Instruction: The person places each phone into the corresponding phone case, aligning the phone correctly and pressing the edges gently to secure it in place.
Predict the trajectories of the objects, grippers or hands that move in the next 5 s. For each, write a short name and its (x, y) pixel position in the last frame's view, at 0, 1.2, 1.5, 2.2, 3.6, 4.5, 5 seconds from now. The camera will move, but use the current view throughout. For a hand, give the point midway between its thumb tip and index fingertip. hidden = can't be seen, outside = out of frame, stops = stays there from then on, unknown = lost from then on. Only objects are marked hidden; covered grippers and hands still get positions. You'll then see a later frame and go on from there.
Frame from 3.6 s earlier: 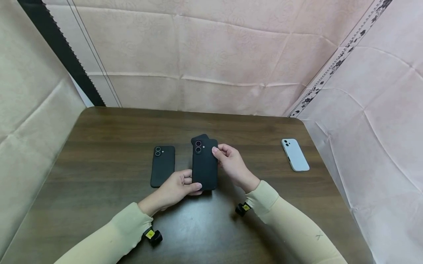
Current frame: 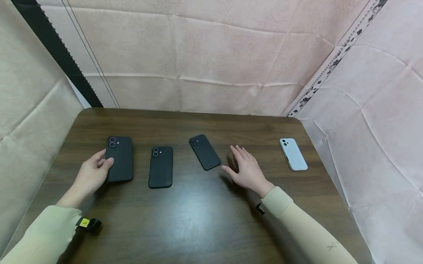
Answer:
left hand: (108, 152) (114, 164) (114, 164) (114, 164) (126, 154) (195, 144) (201, 147)

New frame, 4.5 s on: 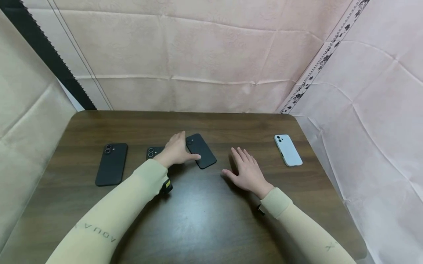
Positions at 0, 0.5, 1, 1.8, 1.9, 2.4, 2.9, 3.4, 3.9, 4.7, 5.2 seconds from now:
black phone: (201, 150) (201, 150) (202, 151) (203, 156) (202, 155) (200, 158) (201, 157) (200, 156) (198, 152) (195, 151) (191, 158)
left hand: (189, 143) (196, 146) (193, 146) (191, 147) (191, 147) (193, 147) (194, 143) (193, 139) (197, 148) (193, 144) (189, 151)
right hand: (226, 160) (222, 155) (218, 154) (221, 154) (221, 154) (216, 157) (211, 160) (208, 163) (207, 161) (207, 163) (243, 148)

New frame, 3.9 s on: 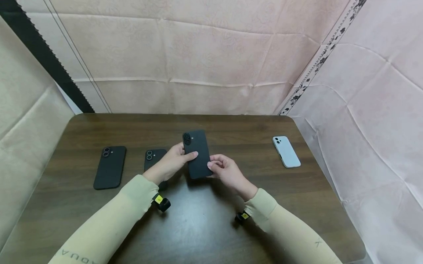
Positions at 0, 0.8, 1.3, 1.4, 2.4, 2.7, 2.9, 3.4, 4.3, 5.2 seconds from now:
black phone: (197, 154) (194, 153) (190, 160) (189, 162) (188, 166) stops
light blue phone case: (286, 152) (286, 152) (286, 152) (286, 152) (286, 152) (282, 146) (282, 146) (282, 146) (284, 149) (274, 151)
left hand: (196, 149) (192, 146) (188, 153) (188, 155) (186, 159) unknown
right hand: (206, 163) (206, 164) (241, 150) (249, 147) (283, 147) (284, 151) (285, 152) (286, 153) (287, 153) (281, 149)

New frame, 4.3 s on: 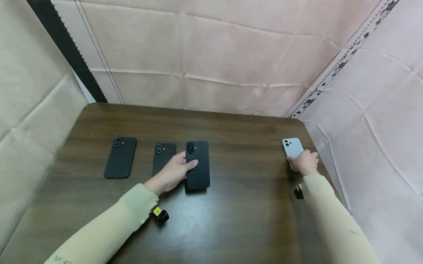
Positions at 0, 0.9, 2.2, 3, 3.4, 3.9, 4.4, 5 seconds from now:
light blue phone case: (295, 153) (285, 155) (251, 152) (222, 154) (217, 156) (215, 159) (210, 161) (206, 162)
right hand: (297, 156) (291, 152) (257, 149) (228, 152) (224, 154) (220, 157) (216, 159) (214, 158)

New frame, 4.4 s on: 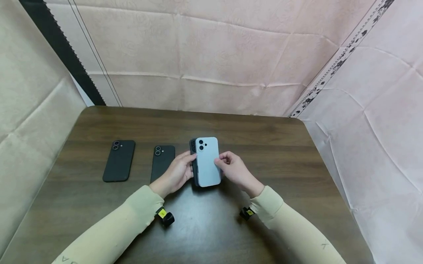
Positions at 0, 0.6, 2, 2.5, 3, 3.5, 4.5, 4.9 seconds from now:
light blue phone case: (208, 162) (204, 164) (209, 171) (209, 171) (211, 174) (211, 173) (215, 170) (214, 170)
left hand: (197, 152) (201, 158) (206, 165) (206, 165) (208, 167) (209, 167) (210, 174) (210, 174)
right hand: (215, 160) (213, 160) (216, 150) (216, 150) (214, 151) (215, 150) (212, 147) (212, 148)

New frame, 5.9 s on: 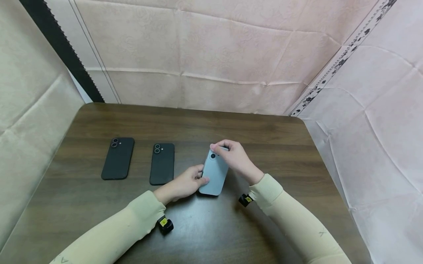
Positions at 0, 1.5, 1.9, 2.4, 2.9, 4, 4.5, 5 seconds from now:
light blue phone case: (214, 171) (211, 161) (211, 160) (213, 155) (213, 156) (214, 156) (211, 160) (207, 156)
left hand: (210, 174) (206, 167) (207, 168) unknown
right hand: (211, 147) (217, 147) (218, 145) (221, 142) (221, 143) (222, 143) (218, 145) (214, 149)

